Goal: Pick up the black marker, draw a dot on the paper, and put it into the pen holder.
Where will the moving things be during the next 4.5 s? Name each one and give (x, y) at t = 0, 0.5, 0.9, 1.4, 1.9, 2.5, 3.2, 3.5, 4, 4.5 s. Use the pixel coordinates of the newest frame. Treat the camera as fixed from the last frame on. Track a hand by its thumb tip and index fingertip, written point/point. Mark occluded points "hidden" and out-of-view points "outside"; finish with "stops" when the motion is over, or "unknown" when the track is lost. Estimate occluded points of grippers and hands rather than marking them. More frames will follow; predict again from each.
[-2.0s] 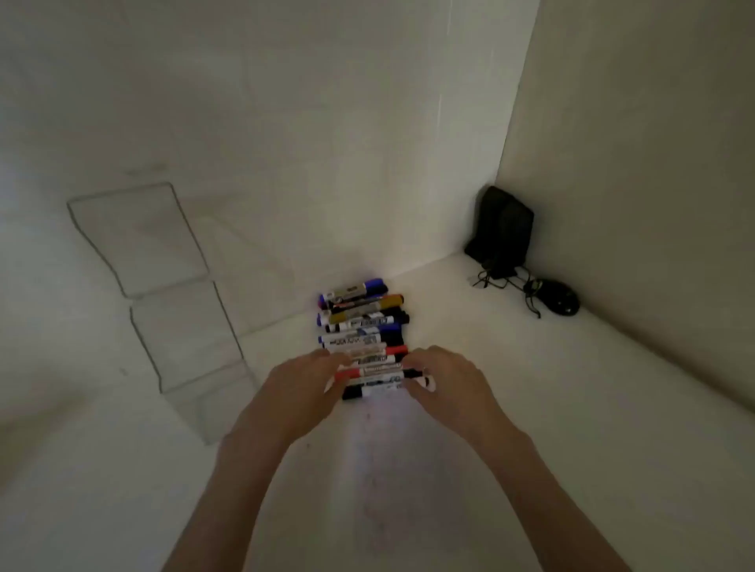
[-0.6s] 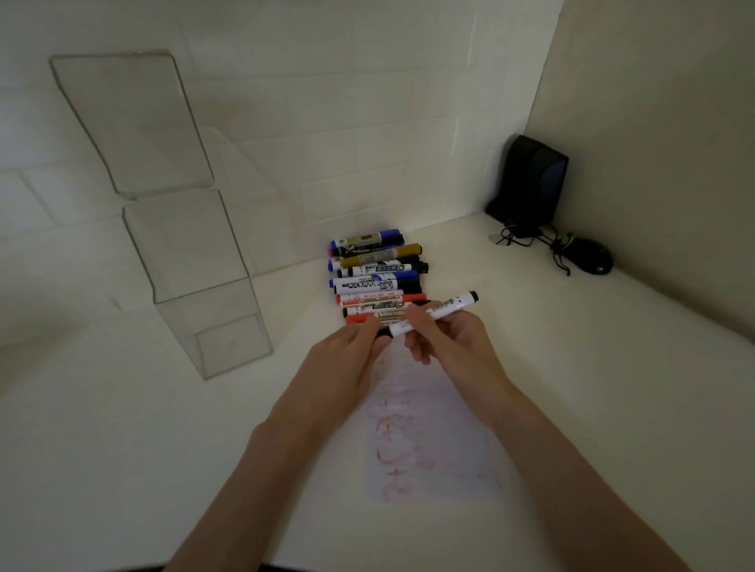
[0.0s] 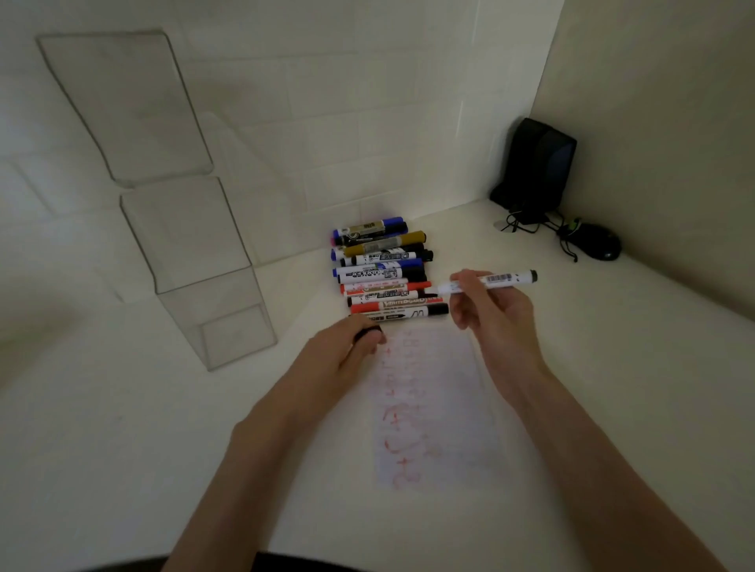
black-capped white marker: (481, 283) (466, 299) (430, 308) (431, 307) (427, 309) (427, 309) (433, 307) (431, 308) (434, 307) (427, 309)
left hand: (375, 332)/(383, 347) (385, 365)/(382, 331) (396, 377)/(388, 341) (401, 378)/(389, 346) (400, 378)/(386, 342) (401, 379)/(385, 342) (401, 379)/(385, 344) (401, 378)/(383, 344) (400, 379)/(384, 344) (400, 380)/(386, 332)
right hand: (464, 279)/(448, 285) (423, 290)/(430, 294) (389, 307)/(401, 308) (394, 310)/(408, 316) (394, 314)/(406, 319) (394, 314)/(408, 320) (396, 310)/(414, 317) (396, 313)/(415, 319) (396, 307)/(411, 313) (394, 315)/(411, 321)

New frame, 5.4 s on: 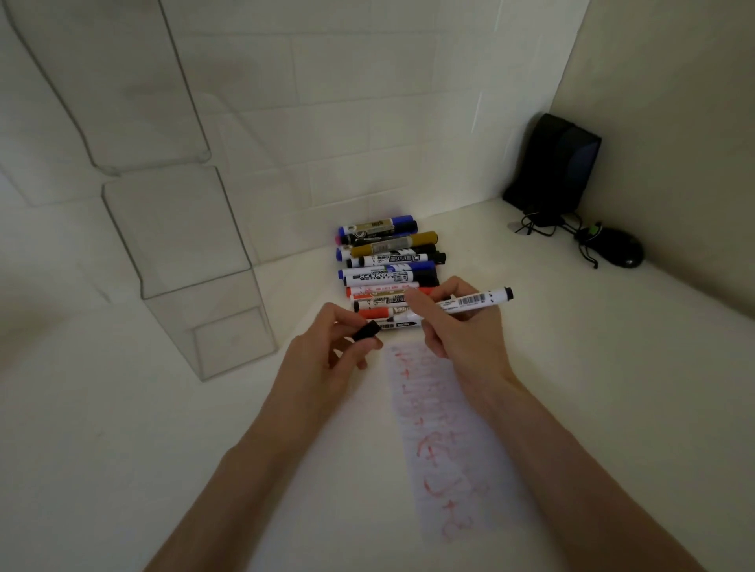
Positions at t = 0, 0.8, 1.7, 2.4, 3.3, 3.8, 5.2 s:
black-capped white marker: (458, 305) (429, 321) (401, 343) (451, 295) (565, 297) stops
black whiteboard marker: (399, 322) (399, 322) (399, 322) (399, 322) (399, 322) (450, 271) (487, 287)
left hand: (374, 341)/(364, 330) (368, 328)/(382, 317) (359, 273)/(407, 287) (352, 276)/(376, 270) (375, 316)/(371, 312) (409, 308)/(402, 289) (429, 317)/(427, 353)
right hand: (411, 291)/(423, 304) (444, 301)/(413, 325) (387, 347)/(376, 338) (452, 297)/(443, 285) (459, 303)/(452, 280) (428, 284)/(419, 297) (442, 273)/(438, 292)

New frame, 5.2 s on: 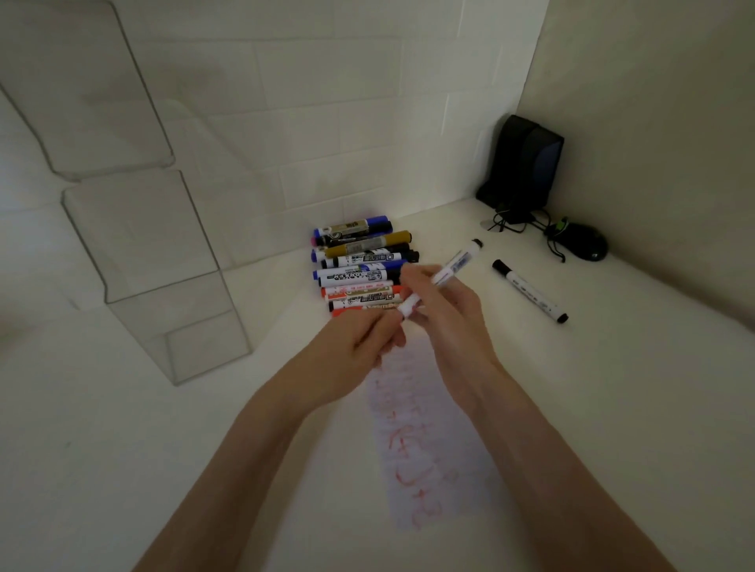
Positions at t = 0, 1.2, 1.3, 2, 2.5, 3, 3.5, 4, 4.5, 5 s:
black whiteboard marker: (439, 281) (430, 306) (422, 307) (426, 308) (427, 308) (427, 309) (437, 304) (448, 290) (403, 304) (400, 317)
left hand: (397, 313)/(396, 348) (381, 374)/(356, 342) (380, 373)/(354, 343) (379, 374)/(353, 342) (379, 373)/(358, 343) (379, 374)/(359, 344) (381, 374)/(361, 344) (354, 333)/(353, 324) (359, 336)/(351, 322) (351, 332)/(353, 323)
right hand: (409, 271)/(406, 289) (380, 308)/(391, 311) (379, 315)/(391, 318) (387, 312)/(397, 324) (388, 314)/(399, 323) (387, 315)/(399, 322) (397, 305)/(406, 316) (400, 278)/(413, 288) (387, 285)/(383, 307) (418, 300)/(395, 325)

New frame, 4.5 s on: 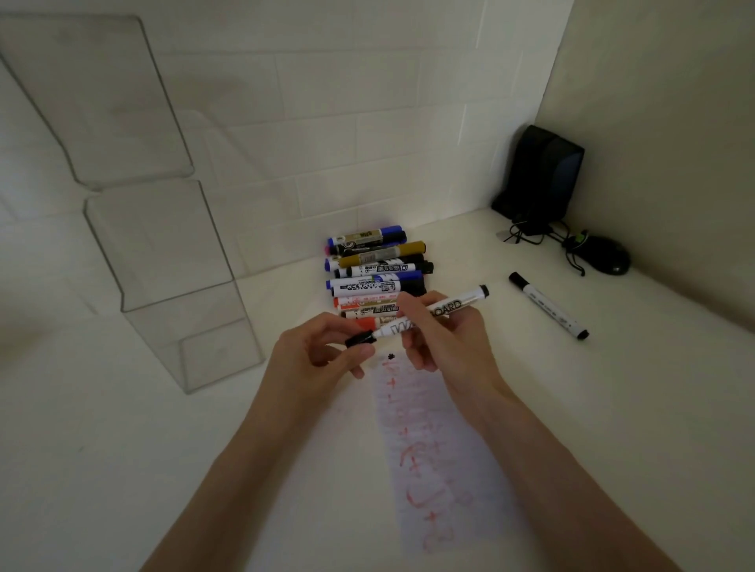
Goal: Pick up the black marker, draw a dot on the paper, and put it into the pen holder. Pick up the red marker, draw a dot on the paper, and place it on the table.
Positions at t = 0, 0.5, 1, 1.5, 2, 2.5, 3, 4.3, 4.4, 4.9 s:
black whiteboard marker: (418, 316) (414, 330) (372, 304) (183, 192) (154, 236) (205, 313) (185, 304) stops
red marker: (375, 323) (375, 323) (375, 323) (375, 323) (375, 323) (375, 323) (397, 329) (466, 312) (455, 316) (450, 324)
left hand: (371, 349)/(364, 334) (364, 344)/(367, 335) (328, 290)/(330, 284) (132, 150)/(89, 113) (158, 234)/(142, 220) (155, 246)/(148, 241) (362, 344)/(367, 322) (381, 364)/(361, 349) (392, 376)/(372, 356) (396, 381)/(374, 352)
right hand: (401, 297)/(397, 319) (433, 312)/(409, 338) (425, 281)/(405, 306) (395, 316)/(390, 322) (392, 318)/(389, 330) (415, 323)/(407, 306) (422, 335)/(420, 324) (427, 300)/(438, 318) (418, 310)/(429, 319) (422, 318)/(436, 338)

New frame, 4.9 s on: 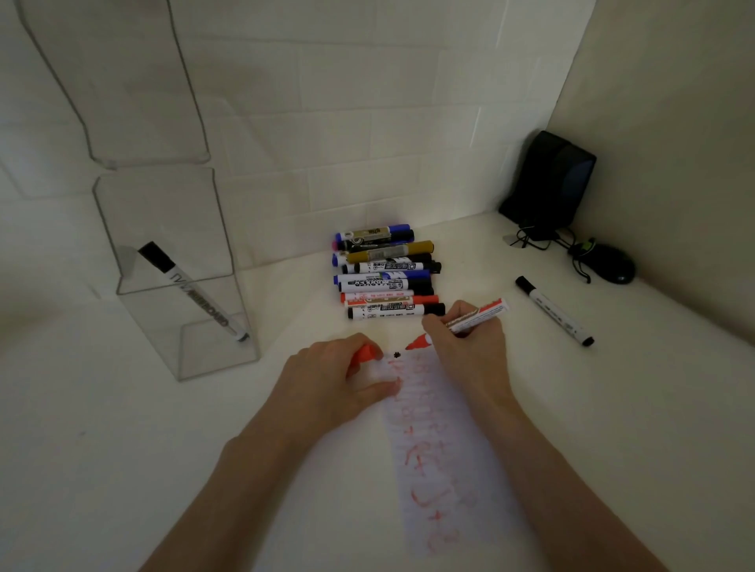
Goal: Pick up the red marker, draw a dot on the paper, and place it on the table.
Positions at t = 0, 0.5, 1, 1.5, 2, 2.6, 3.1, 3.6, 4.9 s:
red marker: (459, 324) (455, 327) (456, 327) (457, 327) (460, 327) (460, 327) (456, 330) (475, 324) (416, 330)
left hand: (403, 380)/(381, 350) (402, 382)/(380, 352) (403, 381)/(381, 351) (403, 382)/(380, 353) (404, 380)/(381, 351) (402, 381)/(380, 351) (403, 381)/(381, 350) (402, 382)/(382, 343) (368, 327)/(375, 320)
right hand: (430, 318)/(444, 338) (428, 324)/(444, 340) (426, 323)/(441, 338) (426, 323)/(442, 338) (428, 324)/(443, 339) (429, 325)/(446, 339) (426, 330)/(444, 341) (439, 315)/(452, 331) (418, 305)/(408, 319)

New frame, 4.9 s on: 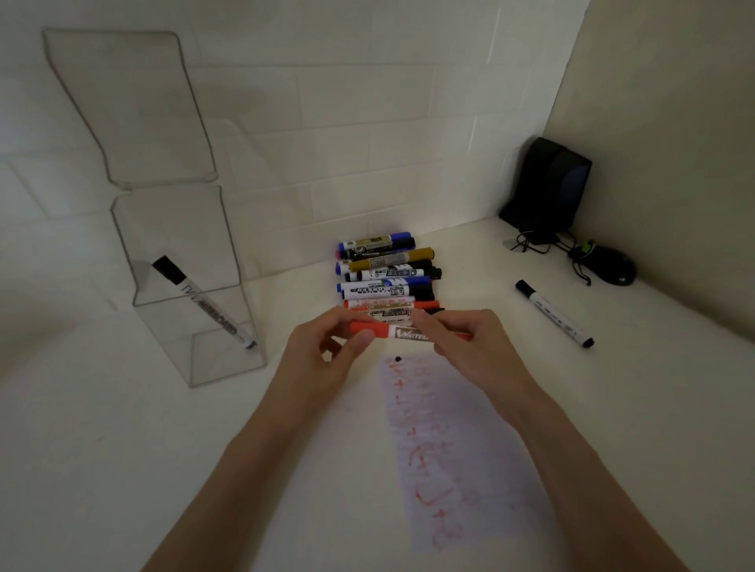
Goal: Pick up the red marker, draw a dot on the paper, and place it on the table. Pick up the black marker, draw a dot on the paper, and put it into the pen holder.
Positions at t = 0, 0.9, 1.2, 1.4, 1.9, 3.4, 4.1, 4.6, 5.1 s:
red marker: (409, 333) (416, 344) (526, 309) (534, 313) (526, 331) stops
black-capped white marker: (393, 315) (393, 315) (393, 315) (393, 315) (406, 328) (468, 313) (457, 332) (462, 330) (457, 334)
left hand: (369, 332)/(376, 325) (306, 283)/(344, 281) (350, 313)/(364, 302) (352, 335)/(365, 308) (346, 330)/(369, 311) (371, 346)/(374, 343) (402, 379)/(380, 351) stops
right hand: (417, 310)/(408, 324) (415, 338)/(401, 337) (525, 310)/(528, 302) (539, 324)/(546, 305) (414, 337)/(415, 312) (441, 298)/(443, 312) (421, 331)/(436, 340) (424, 329)/(440, 339) (420, 334)/(437, 344)

